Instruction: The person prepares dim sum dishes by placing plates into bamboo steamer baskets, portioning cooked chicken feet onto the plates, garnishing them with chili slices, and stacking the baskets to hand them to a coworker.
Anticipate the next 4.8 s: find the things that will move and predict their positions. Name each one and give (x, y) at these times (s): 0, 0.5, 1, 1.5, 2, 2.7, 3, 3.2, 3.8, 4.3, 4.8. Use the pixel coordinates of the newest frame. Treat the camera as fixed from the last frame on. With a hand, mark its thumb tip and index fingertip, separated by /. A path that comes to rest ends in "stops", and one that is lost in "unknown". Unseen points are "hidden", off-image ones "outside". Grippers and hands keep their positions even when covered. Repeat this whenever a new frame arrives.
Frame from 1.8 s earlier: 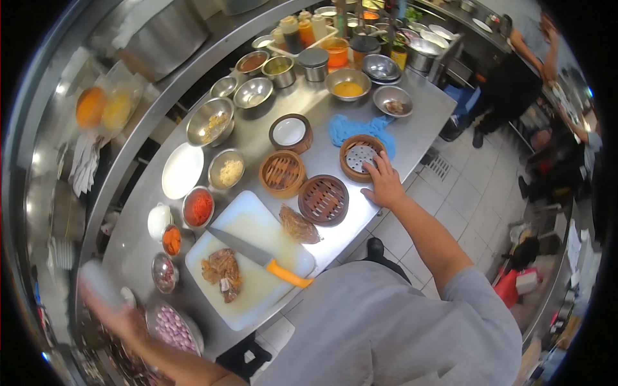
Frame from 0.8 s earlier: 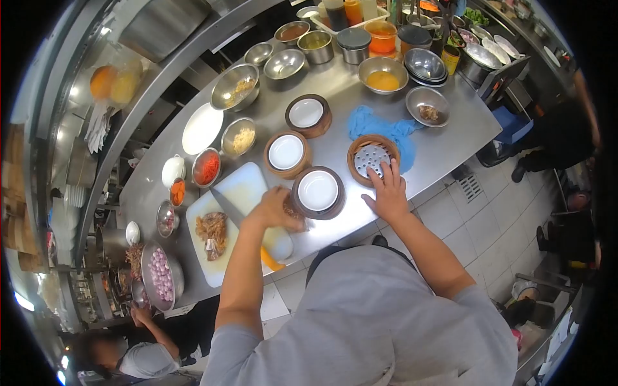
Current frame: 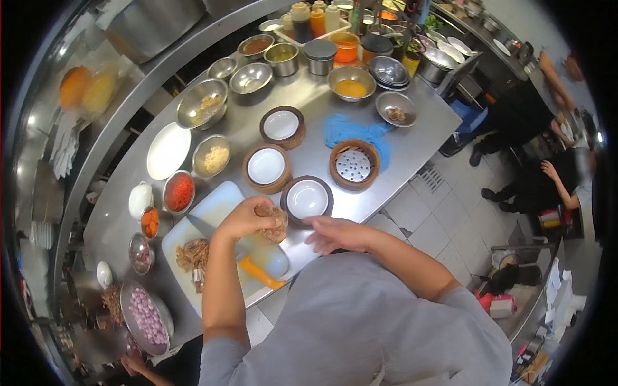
portion of cooked chicken feet: (271, 221) (302, 198) (302, 197) (306, 200) (303, 207) (314, 197) (315, 196) (312, 194) (308, 198) stops
sauce-stained clear plastic bag: (271, 221) (298, 199) (297, 198) (299, 201) (298, 202) (341, 170) (421, 190) (459, 208) (487, 165) hidden hidden
orange-handled knife: (240, 259) (240, 259) (240, 259) (240, 259) (240, 259) (240, 259) (240, 259) (240, 259) (239, 251) (238, 245) (234, 250)
left hand: (278, 222)/(275, 211) (278, 200)/(268, 192) (281, 200)/(283, 199) (296, 206)/(298, 202) (288, 205)/(287, 195) (315, 210)/(306, 176) (321, 207)/(316, 183) (320, 199)/(310, 167) (324, 180)/(314, 149) (275, 259)/(252, 236) (184, 250)/(181, 240)
right hand: (314, 221)/(305, 224) (326, 210)/(328, 186) (318, 210)/(318, 202) (315, 211)/(313, 206) (314, 200)/(312, 195) (366, 168)/(355, 166) (432, 197)/(422, 189) (463, 215)/(456, 208) (487, 169)/(487, 170) (430, 190)/(436, 184) (376, 225)/(385, 222)

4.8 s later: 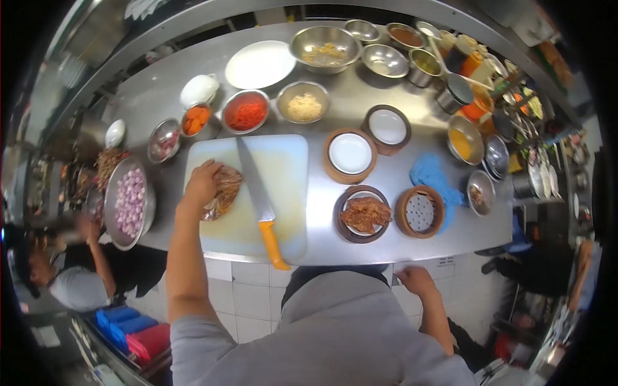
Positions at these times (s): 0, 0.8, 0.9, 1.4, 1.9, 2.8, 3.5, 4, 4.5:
portion of cooked chicken feet: (227, 181) (235, 242) (232, 252) (218, 216) (322, 189) stops
portion of cooked chicken feet: (218, 204) (218, 204) (218, 204) (218, 204) (218, 204) (218, 204) (214, 185) (216, 163) (255, 138)
sauce-stained clear plastic bag: (218, 204) (218, 204) (218, 204) (218, 204) (218, 204) (218, 204) (214, 185) (216, 163) (256, 138)
sauce-stained clear plastic bag: (227, 181) (235, 242) (232, 252) (218, 216) (322, 189) stops
orange-handled knife: (262, 204) (262, 204) (262, 204) (286, 208) (315, 234) (307, 253) (319, 240) (347, 244) (346, 243)
knotted plastic bag ends: hidden hidden hidden hidden (300, 185) (276, 167) hidden hidden (237, 138)
left hand: (214, 173)/(218, 161) (211, 220)/(211, 224) (212, 225)/(214, 232) (217, 193)/(215, 191) (295, 182)/(294, 174) (274, 173)/(271, 170) (213, 197)/(214, 181) (224, 177)/(220, 171) (245, 144)/(246, 135)
right hand: (396, 274)/(403, 275) (310, 211)/(319, 187) (287, 235)/(291, 210) (300, 253)/(306, 227) (307, 275)/(323, 253) (303, 305)/(314, 279) (315, 289)/(324, 268) (329, 302)/(347, 285) (333, 311)/(349, 296)

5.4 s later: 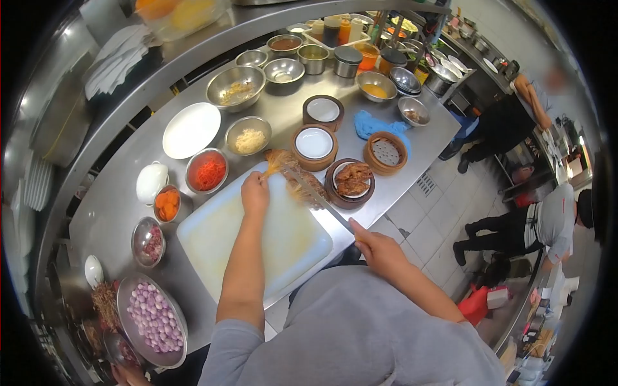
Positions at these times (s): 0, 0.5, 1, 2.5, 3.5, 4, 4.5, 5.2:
orange-handled knife: (330, 209) (305, 204) (296, 195) (288, 189) (289, 205) stops
knotted plastic bag ends: (267, 173) (263, 179) (263, 179) (251, 182) (361, 181) (542, 177) hidden hidden
left hand: (264, 175)/(261, 175) (259, 180)/(257, 180) (262, 182)/(260, 181) (251, 185)/(248, 183) (341, 180)/(367, 177) (413, 149)/(400, 146) (417, 155)/(407, 150) (304, 171)/(284, 141)
right hand: (360, 242)/(353, 218) (332, 233)/(320, 207) (317, 222)/(306, 197) (313, 218)/(295, 194) (357, 204)/(356, 182) (539, 172)/(542, 173) (438, 179)/(444, 169) (442, 208)/(441, 208)

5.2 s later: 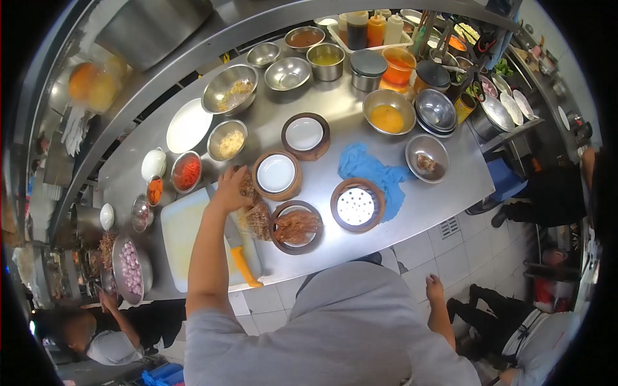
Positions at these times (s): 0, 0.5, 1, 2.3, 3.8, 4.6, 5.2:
portion of cooked chicken feet: (246, 185) (246, 186) (271, 174) (299, 180) stops
sauce-stained clear plastic bag: (246, 185) (247, 186) (272, 174) (301, 177) (297, 156) (382, 183) (430, 239)
left hand: (251, 202)/(244, 166) (248, 181)/(248, 162) (260, 162)/(250, 159) (278, 178)/(278, 173) (271, 161)/(271, 153) (306, 165)/(304, 158) (287, 197)/(284, 190)
right hand: (427, 276)/(429, 274) (402, 314)/(406, 312) (400, 286)/(408, 278) (314, 172)/(317, 170) (306, 157)/(303, 150) (392, 181)/(386, 177) (441, 236)/(433, 232)

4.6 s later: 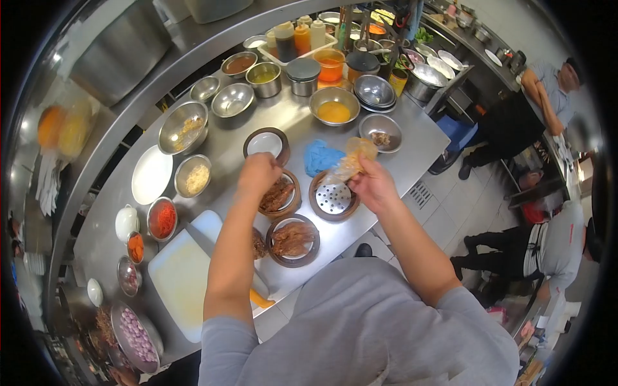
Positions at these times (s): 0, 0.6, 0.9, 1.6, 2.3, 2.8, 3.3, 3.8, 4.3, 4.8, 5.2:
portion of cooked chicken feet: (258, 243) (258, 243) (258, 243) (258, 243) (258, 243) (258, 243) (237, 228) (232, 215) (242, 143) (264, 146) (261, 146)
sauce-stained clear plastic bag: (351, 160) (411, 195) (419, 192) (466, 185) hidden hidden hidden hidden hidden hidden hidden
sauce-stained clear plastic bag: (258, 243) (258, 243) (258, 243) (258, 243) (258, 243) (258, 243) (236, 227) (230, 214) (240, 139) (263, 140) (258, 139)
left hand: (278, 170)/(274, 165) (270, 205)/(265, 200) (283, 196)/(267, 175) (277, 191)/(272, 188) (274, 282)/(247, 272) (258, 261)/(239, 231) (243, 238)/(242, 216) (227, 216)/(228, 204) (242, 148)/(230, 136) (241, 150)/(237, 147) (241, 147)/(245, 150)
right hand: (360, 153)/(353, 153) (420, 188)/(411, 187) (428, 187)/(418, 185) (474, 183)/(468, 183) (438, 175)/(442, 173) (413, 222)/(417, 209) (386, 191)/(390, 181) (367, 197)/(367, 187) (304, 158)/(300, 155) (283, 134)/(283, 123) (268, 130)/(267, 127)

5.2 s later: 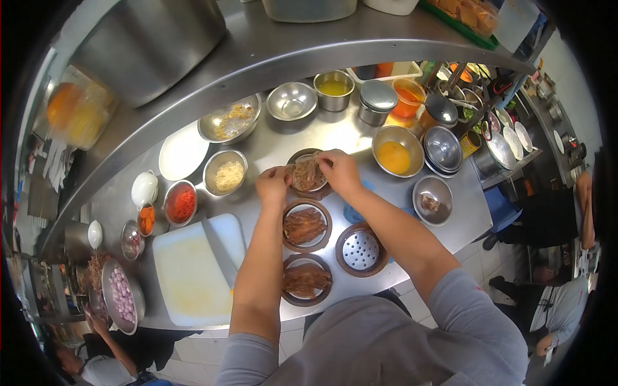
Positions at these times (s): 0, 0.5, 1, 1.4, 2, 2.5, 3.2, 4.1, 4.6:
portion of cooked chicken feet: (307, 173) (306, 175) (308, 172) (314, 172) (316, 171) (325, 168) (322, 167) stops
sauce-stained clear plastic bag: (306, 171) (299, 162) (330, 134) (393, 183) (438, 267) (456, 276) (472, 273) hidden hidden
left hand: (285, 166)/(288, 168) (288, 160)/(289, 161) (296, 176)/(276, 167) (317, 186)/(295, 167) (307, 185)/(295, 168) (343, 182)/(317, 148) (332, 176)/(309, 148) (428, 243)/(428, 219) (396, 214)/(393, 212)
right hand: (321, 161)/(320, 156) (306, 158)/(305, 150) (339, 128)/(336, 136) (407, 181)/(401, 176) (448, 268)/(443, 264) (466, 277)/(461, 273) (480, 275)/(476, 272) (479, 241)/(484, 235) (431, 278)/(432, 267)

